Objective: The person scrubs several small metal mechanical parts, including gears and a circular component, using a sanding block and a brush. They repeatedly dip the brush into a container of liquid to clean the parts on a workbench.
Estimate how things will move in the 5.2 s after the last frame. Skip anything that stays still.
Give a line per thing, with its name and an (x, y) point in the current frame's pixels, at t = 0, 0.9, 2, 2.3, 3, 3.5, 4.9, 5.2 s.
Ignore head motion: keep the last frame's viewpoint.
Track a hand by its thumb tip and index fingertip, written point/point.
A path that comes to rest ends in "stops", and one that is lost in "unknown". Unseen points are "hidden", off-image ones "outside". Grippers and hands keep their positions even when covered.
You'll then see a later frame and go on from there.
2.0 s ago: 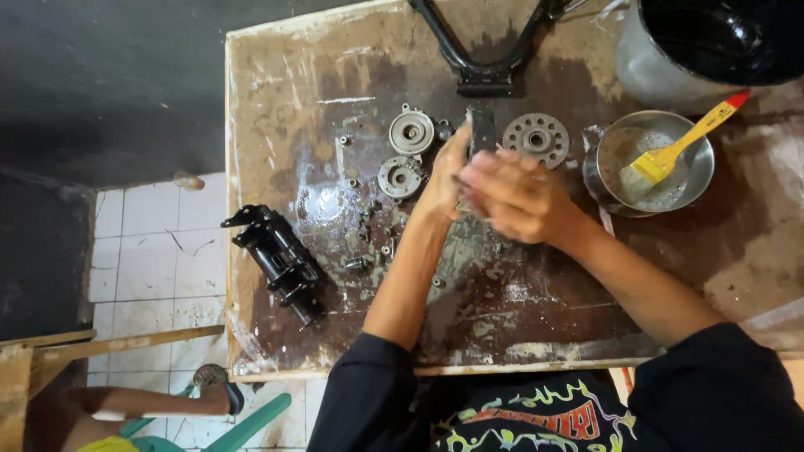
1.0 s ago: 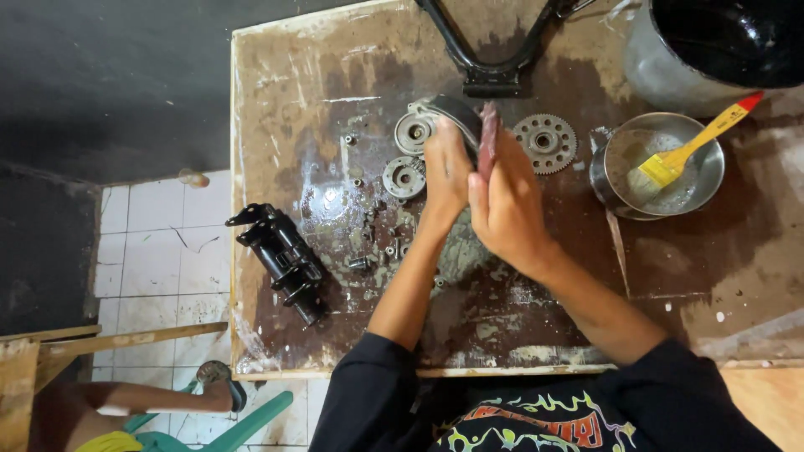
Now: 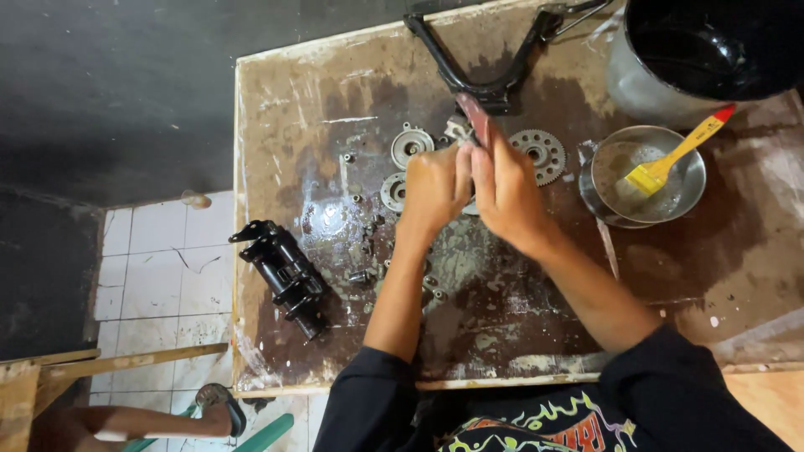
curved metal brake shoe: (460, 136) (461, 164) (468, 203) (476, 175) (468, 130) (468, 127) (451, 146) (443, 148)
reddish-brown sanding block: (476, 122) (531, 120) (492, 146) (513, 123) (499, 106) (495, 96) (461, 125) (466, 122)
left hand: (472, 153)/(466, 163) (441, 133)/(460, 156) (459, 134)/(491, 170) (464, 149)/(502, 163) (445, 132)/(471, 144) (448, 130)/(475, 147) (433, 140)/(454, 149) (419, 149)/(424, 165)
right hand: (474, 153)/(468, 113) (549, 133)/(532, 106) (482, 174)/(482, 121) (494, 151)/(494, 110) (492, 128)/(482, 103) (497, 118)/(484, 96) (478, 141)/(460, 118) (467, 143)/(442, 123)

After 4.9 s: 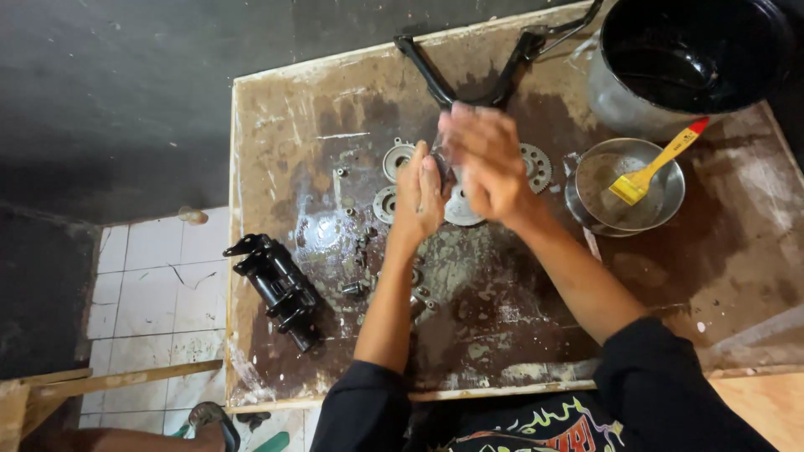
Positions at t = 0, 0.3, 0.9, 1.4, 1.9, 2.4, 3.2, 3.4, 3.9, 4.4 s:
curved metal brake shoe: (441, 163) (433, 165) (438, 186) (446, 175) (436, 174) (426, 166) (441, 182) (438, 186) (432, 194) (434, 202)
reddish-brown sanding block: (450, 143) (454, 139) (463, 131) (471, 123) (464, 137) (521, 147) (489, 147) (488, 152) (493, 157) (467, 181)
left hand: (424, 157)/(444, 165) (410, 166)/(416, 182) (411, 183)/(416, 182) (402, 184)/(425, 182) (377, 180)/(403, 190) (383, 182)/(401, 185) (450, 198)/(453, 184) (430, 199)/(444, 193) (429, 194)/(432, 192) (444, 201)/(433, 198)
right hand: (466, 158)/(448, 136) (455, 160)/(431, 141) (452, 171)/(447, 169) (479, 153)/(457, 129) (466, 155)/(461, 112) (528, 168)/(510, 134) (498, 153)/(480, 138) (508, 154)/(484, 154) (495, 170)/(508, 147) (462, 189)/(460, 181)

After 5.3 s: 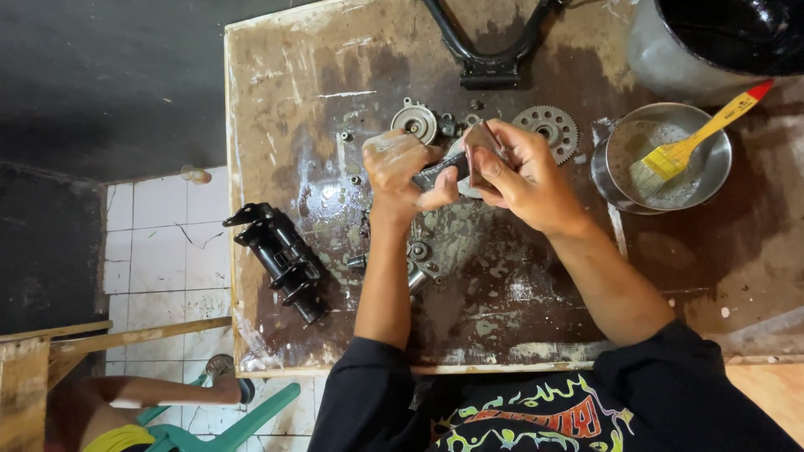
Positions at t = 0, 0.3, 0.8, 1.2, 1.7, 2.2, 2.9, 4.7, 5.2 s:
curved metal brake shoe: (446, 168) (458, 166) (473, 150) (487, 148) (471, 141) (473, 142) (468, 143) (611, 204) (511, 135)
reddish-brown sanding block: (481, 153) (497, 148) (533, 109) (507, 125) (499, 130) (493, 131) (484, 143) hidden hidden
left hand: (447, 166)/(437, 156) (470, 167)/(448, 159) (477, 141)/(466, 164) (484, 146)/(465, 165) (458, 126)/(447, 159) (464, 131)/(451, 162) (461, 136)/(447, 160) (632, 226)/(642, 223) (542, 146)/(545, 170)
right hand: (475, 159)/(468, 158) (497, 131)/(482, 148) (537, 92)/(520, 110) (505, 101)/(514, 142) (492, 116)/(518, 151) (486, 117)/(514, 152) (481, 119)/(510, 153) unknown

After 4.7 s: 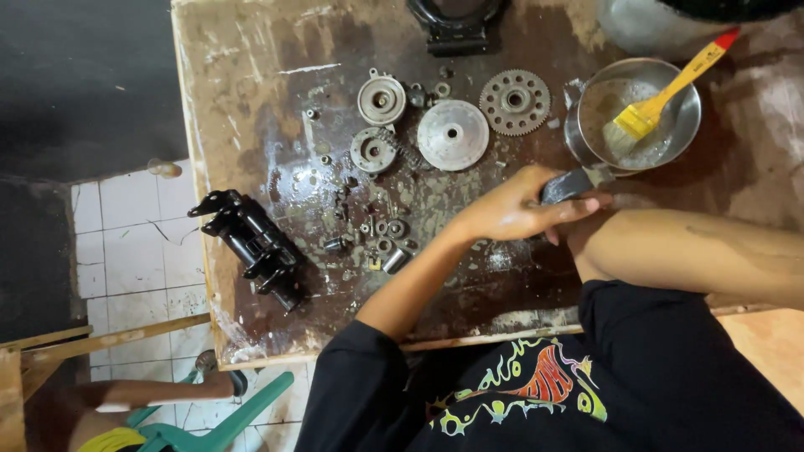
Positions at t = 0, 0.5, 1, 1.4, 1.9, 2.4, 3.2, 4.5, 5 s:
curved metal brake shoe: (572, 185) (466, 117) (437, 130) (451, 118) (443, 127) (436, 165) (434, 167) (417, 156) (407, 139)
reddish-brown sanding block: hidden hidden (448, 115) (465, 105) (459, 122) (445, 167) (446, 157) (443, 151) (428, 157)
left hand: (592, 207)/(604, 202) (497, 129)/(504, 152) (415, 109)/(427, 140) (432, 110)/(431, 137) (431, 116)/(425, 149) (422, 148)/(430, 179) (420, 147)/(422, 185) (384, 136)/(416, 130) (376, 132)/(427, 129)

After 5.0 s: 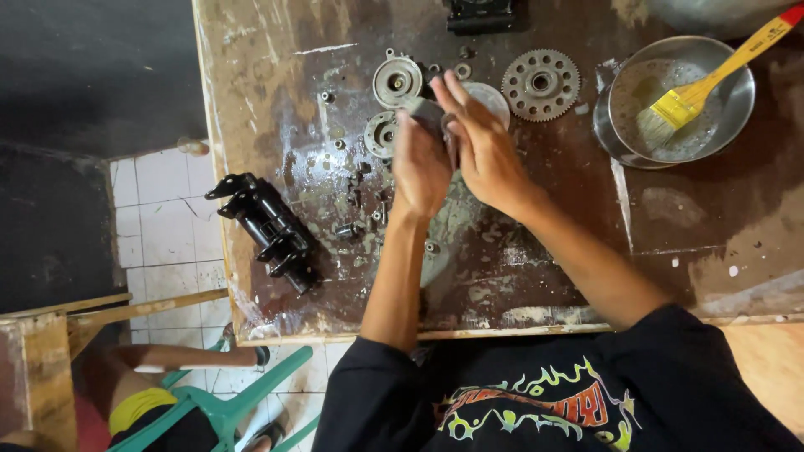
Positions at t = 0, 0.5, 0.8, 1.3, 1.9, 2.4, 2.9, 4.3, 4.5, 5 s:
curved metal brake shoe: (430, 119) (443, 109) (458, 115) (437, 80) (428, 91) (434, 98) (431, 90) (424, 123) (433, 118) (434, 129)
reddish-brown sanding block: (451, 138) (458, 93) (458, 74) (449, 97) (437, 115) (438, 106) (449, 99) (428, 133) (446, 115) (436, 123)
left hand: (397, 111)/(452, 108) (444, 104)/(450, 102) (446, 106)/(460, 99) (440, 82)/(456, 89) (434, 78)/(452, 89) (420, 74)/(439, 73) (429, 83)/(426, 85) (419, 96)/(434, 98) (422, 98)/(440, 96) (423, 99)/(442, 96)
right hand: (454, 114)/(438, 74) (458, 85)/(436, 67) (457, 66)/(440, 40) (456, 69)/(445, 29) (442, 78)/(425, 42) (440, 75)/(422, 42) (449, 71)/(424, 40) (428, 96)/(399, 61) (441, 87)/(414, 51) (433, 96)/(404, 68)

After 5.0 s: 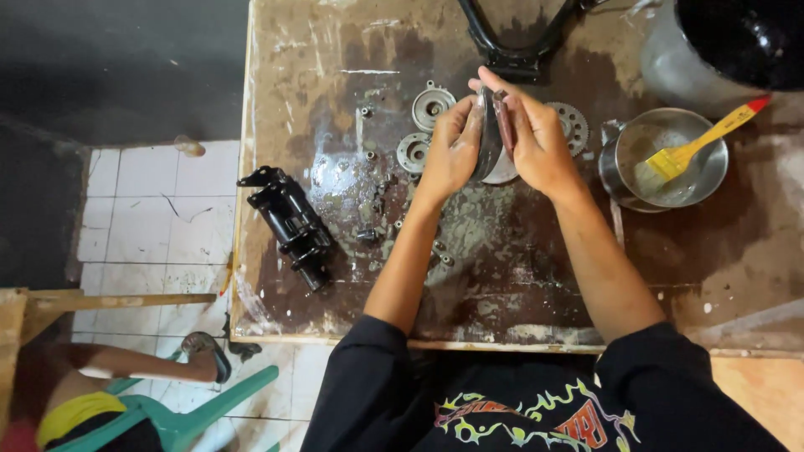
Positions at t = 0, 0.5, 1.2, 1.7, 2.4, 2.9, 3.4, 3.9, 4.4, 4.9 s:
curved metal brake shoe: (486, 136) (497, 120) (499, 105) (479, 106) (522, 92) (488, 99) (484, 109) (508, 121) (467, 99) (437, 102)
reddish-brown sanding block: (505, 123) (515, 108) (511, 129) (495, 105) (536, 102) (509, 130) (501, 110) (514, 86) (608, 67) (647, 62)
left hand: (483, 107)/(499, 107) (497, 92)/(507, 95) (505, 92)/(518, 87) (493, 99)/(504, 92) (525, 88)/(531, 92) (502, 83)/(516, 90) (478, 89)/(499, 98) (494, 90)/(503, 101) (449, 62)/(505, 71) (445, 86)/(449, 101)
right hand: (509, 98)/(484, 72) (521, 84)/(501, 52) (523, 93)/(500, 62) (505, 80)/(488, 49) (553, 76)/(540, 38) (525, 86)/(515, 50) (498, 86)/(481, 66) (515, 55)/(507, 19) (626, 46)/(591, 63) (667, 33)/(670, 33)

